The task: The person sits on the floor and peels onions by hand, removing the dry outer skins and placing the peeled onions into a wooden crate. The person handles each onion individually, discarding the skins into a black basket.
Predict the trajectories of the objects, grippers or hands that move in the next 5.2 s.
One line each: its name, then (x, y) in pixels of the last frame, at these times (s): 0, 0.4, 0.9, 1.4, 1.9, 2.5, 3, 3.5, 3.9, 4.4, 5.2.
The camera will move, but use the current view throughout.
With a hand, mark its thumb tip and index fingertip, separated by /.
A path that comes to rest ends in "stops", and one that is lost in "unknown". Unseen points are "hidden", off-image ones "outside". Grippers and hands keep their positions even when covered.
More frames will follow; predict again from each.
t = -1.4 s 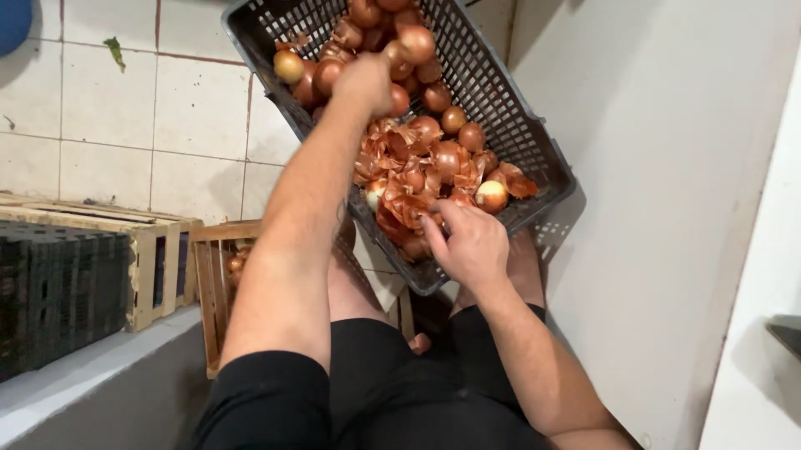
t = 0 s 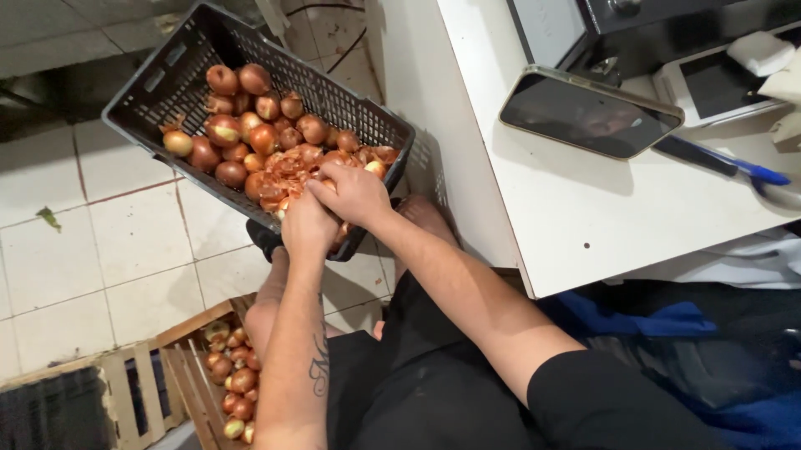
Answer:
small golden onion: hidden (332, 205) (235, 322) hidden hidden hidden hidden hidden hidden hidden hidden
large orange-brown onion: (263, 139) (263, 139) (263, 139) (263, 139) (281, 141) (304, 143) (326, 176) (326, 176) (324, 180) (322, 176) (329, 193)
left hand: (336, 208)/(323, 200) (339, 223)/(314, 172) (215, 314)/(222, 309) (189, 329)/(192, 319) (287, 132)/(281, 118) (315, 158)/(296, 131) (306, 184)/(303, 158) (314, 179)/(307, 164) (296, 184)/(299, 182) (299, 182)/(301, 160) (353, 209)/(322, 180)
right hand: (307, 184)/(319, 181) (324, 179)/(323, 183) (317, 168)/(325, 184) (318, 184)/(328, 180) (315, 191)/(320, 187) (320, 190)/(313, 139) (328, 199)/(323, 156) (321, 204)/(311, 158) (327, 205)/(312, 163) (324, 182)/(318, 156) (327, 170)/(311, 166)

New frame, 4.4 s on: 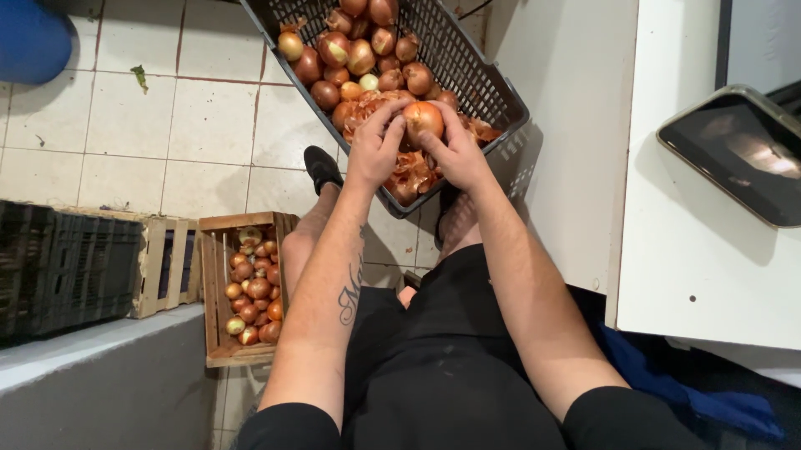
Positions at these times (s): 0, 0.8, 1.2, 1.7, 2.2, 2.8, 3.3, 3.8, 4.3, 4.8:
large orange-brown onion: (422, 122) (419, 142) (416, 133) (405, 121) (421, 129) (419, 142) (404, 121) (392, 133) (266, 285) (230, 290)
left hand: (403, 119)/(411, 98) (435, 166)/(416, 127) (436, 165)/(421, 109) (421, 147)/(407, 93) (430, 158)/(419, 111) (441, 167)/(432, 115) (425, 139)/(405, 89) (413, 138)/(405, 115) (257, 267)/(263, 270) (242, 281)/(229, 293)
right hand: (422, 129)/(424, 101) (429, 118)/(415, 108) (425, 108)/(416, 107) (426, 106)/(435, 86) (414, 137)/(421, 101) (435, 112)/(427, 120) (414, 144)/(419, 100) (405, 147)/(417, 150) (410, 153)/(414, 144) (411, 144)/(416, 144)

